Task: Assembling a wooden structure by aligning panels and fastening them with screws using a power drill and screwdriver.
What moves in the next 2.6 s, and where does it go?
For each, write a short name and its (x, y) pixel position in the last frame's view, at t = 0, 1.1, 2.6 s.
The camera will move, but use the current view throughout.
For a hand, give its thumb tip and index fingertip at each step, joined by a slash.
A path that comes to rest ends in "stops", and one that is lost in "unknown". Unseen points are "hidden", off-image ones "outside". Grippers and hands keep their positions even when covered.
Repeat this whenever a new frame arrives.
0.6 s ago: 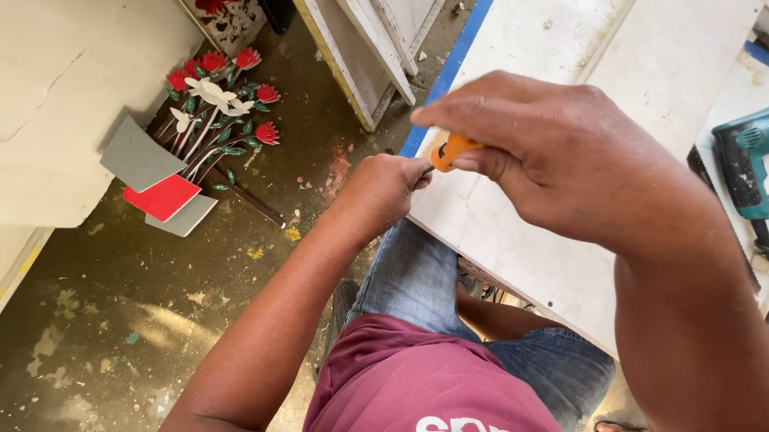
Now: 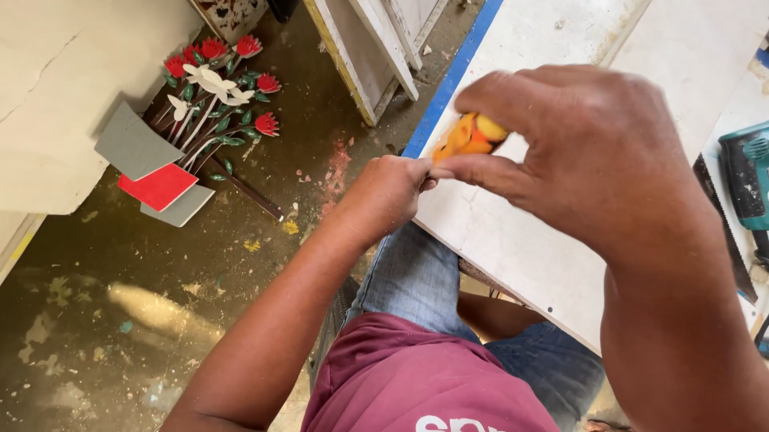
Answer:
orange-handled screwdriver: (464, 140) (475, 167) (453, 145)
right hand: (438, 163)/(461, 113) (456, 193)/(471, 137) (485, 154)/(463, 111)

